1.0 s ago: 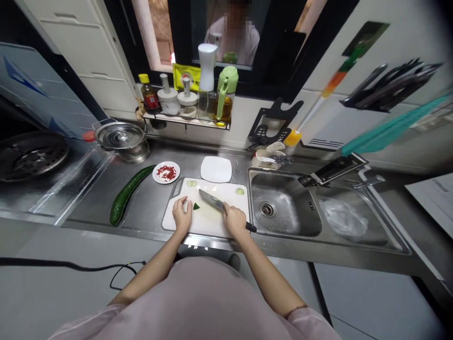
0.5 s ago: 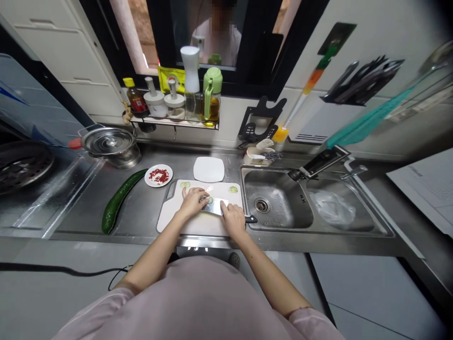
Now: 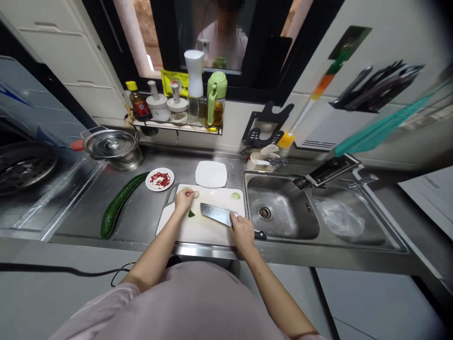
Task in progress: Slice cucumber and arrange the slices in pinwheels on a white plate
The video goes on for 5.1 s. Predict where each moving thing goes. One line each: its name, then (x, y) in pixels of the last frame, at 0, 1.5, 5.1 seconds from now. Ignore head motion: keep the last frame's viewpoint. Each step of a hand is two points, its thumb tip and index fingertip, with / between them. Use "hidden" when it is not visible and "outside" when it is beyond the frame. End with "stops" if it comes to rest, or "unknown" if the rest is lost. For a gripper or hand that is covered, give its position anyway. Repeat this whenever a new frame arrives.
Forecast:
kitchen knife with black handle: (228, 218) (216, 216) (195, 216)
right hand: (232, 226)/(231, 213) (219, 219)/(220, 222) (201, 224)/(199, 224)

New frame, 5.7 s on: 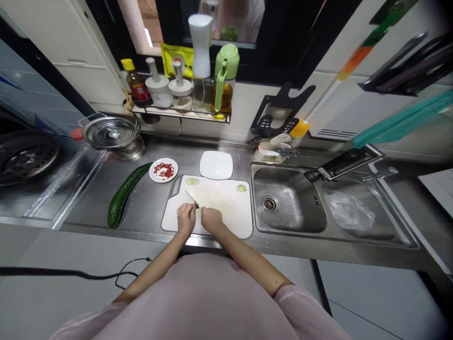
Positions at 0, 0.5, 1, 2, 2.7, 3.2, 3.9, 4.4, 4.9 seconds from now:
kitchen knife with black handle: (200, 209) (217, 209) (224, 207) (235, 213) (236, 210) (234, 210) (215, 213) (204, 212) (202, 212)
thin cucumber slice: (197, 205) (209, 201) (213, 197) (199, 185) (196, 180) stops
left hand: (194, 207)/(197, 208) (194, 207)/(195, 206) (200, 196)/(200, 191) (197, 186)/(198, 185) (196, 181)/(198, 182) (188, 182)/(189, 179) (194, 206)/(195, 205) stops
right hand: (206, 215)/(203, 214) (220, 212)/(219, 212) (226, 215)/(228, 200) (238, 221)/(239, 208) (238, 217)/(239, 206) (236, 216)/(237, 206) (217, 215)/(219, 216) (208, 218)/(209, 219) (207, 220)/(207, 220)

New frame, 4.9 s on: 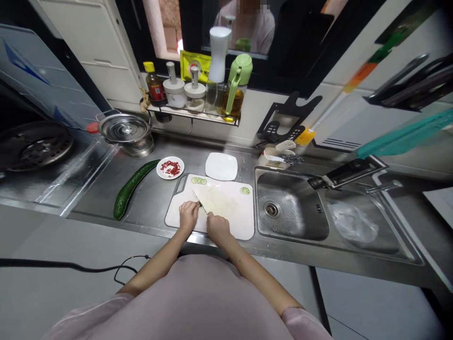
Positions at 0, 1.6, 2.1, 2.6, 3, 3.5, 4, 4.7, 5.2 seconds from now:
kitchen knife with black handle: (206, 211) (204, 209) (207, 209) (221, 210) (227, 211) (231, 218) (235, 216) (236, 214) (236, 212)
thin cucumber slice: hidden hidden (202, 203) (214, 202) (213, 203) (217, 209) (206, 184) (205, 181) (202, 181)
left hand: (198, 205)/(199, 206) (197, 205)/(199, 206) (198, 205)/(199, 206) (190, 201)/(190, 196) (207, 198)/(207, 194) (217, 207)/(217, 207) (208, 184)/(207, 183) (206, 180)/(206, 181) (194, 182)/(194, 180)
right hand: (210, 218)/(210, 219) (210, 219)/(208, 217) (210, 214)/(209, 215) (225, 216)/(224, 213) (232, 218)/(230, 205) (235, 221)/(233, 210) (239, 223)/(239, 212) (240, 220)/(240, 210) (240, 218)/(239, 209)

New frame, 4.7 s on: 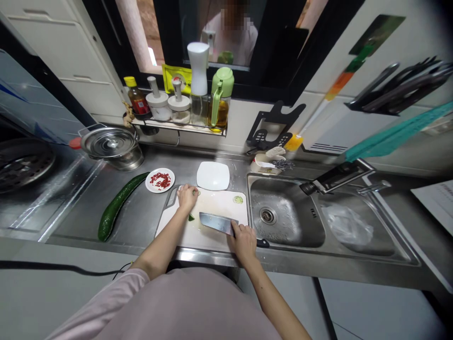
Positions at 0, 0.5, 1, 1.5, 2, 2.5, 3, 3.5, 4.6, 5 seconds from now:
kitchen knife with black handle: (229, 226) (229, 224) (213, 222) (203, 228) (200, 229) (197, 227) (196, 225) (196, 225) (195, 221) (195, 220)
left hand: (197, 191)/(197, 191) (183, 195)/(183, 192) (189, 217)/(188, 216) (189, 218)/(190, 217) (188, 218)/(190, 218) (188, 219)/(188, 221) (188, 219)/(189, 221) (188, 218)/(188, 221) (188, 217)/(189, 219) (187, 218)/(189, 217)
right hand: (233, 232)/(233, 222) (233, 231)/(232, 220) (216, 228)/(217, 229) (206, 233)/(207, 233) (204, 235)/(204, 234) (204, 237)/(202, 235) (202, 235)/(201, 233) (201, 235)/(200, 232) (203, 231)/(200, 229) (201, 226)/(199, 226)

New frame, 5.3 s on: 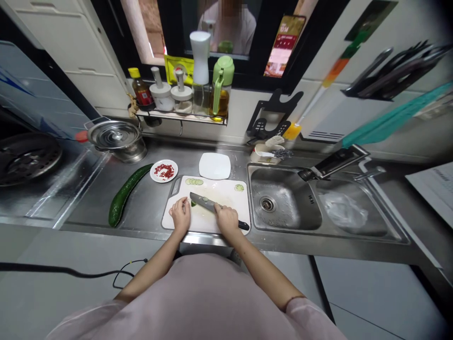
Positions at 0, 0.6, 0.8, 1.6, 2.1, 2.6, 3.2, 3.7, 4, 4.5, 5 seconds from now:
kitchen knife with black handle: (214, 207) (221, 209) (221, 211) (224, 215) (240, 225) (240, 222) (212, 213) (211, 213) (207, 212) stops
thin cucumber slice: (205, 200) (208, 202) (208, 204) (202, 194) (233, 186) (239, 187) stops
left hand: (186, 202)/(187, 198) (204, 196)/(208, 194) (207, 203)/(208, 203) (200, 193)/(199, 191) (233, 188)/(232, 186) (219, 196)/(219, 195) (194, 203)/(193, 201) stops
right hand: (219, 211)/(217, 205) (227, 212)/(222, 202) (226, 214)/(221, 204) (228, 222)/(226, 210) (242, 233)/(242, 219) (244, 229)/(242, 222) (215, 218)/(217, 219) (216, 219)/(216, 220) (212, 219)/(212, 219) stops

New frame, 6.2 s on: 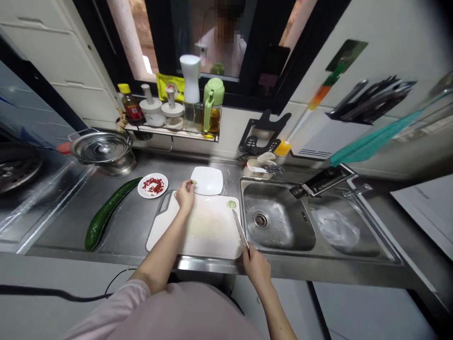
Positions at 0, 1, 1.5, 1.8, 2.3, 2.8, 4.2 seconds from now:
kitchen knife with black handle: (244, 240) (239, 228) (229, 224) (222, 224) (225, 229) (221, 232) (193, 239)
small cucumber end piece: (193, 182) (176, 171) (168, 166) stops
long whole cucumber: (106, 210) (106, 210) (106, 207) (104, 212) (116, 215) (130, 220) (148, 229)
left hand: (193, 184)/(191, 181) (170, 164)/(170, 162) (120, 197)/(117, 194) (110, 218)/(97, 212) (122, 220)/(103, 214) (144, 219)/(138, 217) (176, 229)/(179, 218)
right hand: (245, 248)/(245, 244) (240, 235)/(241, 234) (231, 231)/(231, 228) (226, 233)/(225, 229) (228, 235)/(227, 230) (224, 237)/(223, 234) (197, 249)/(196, 247)

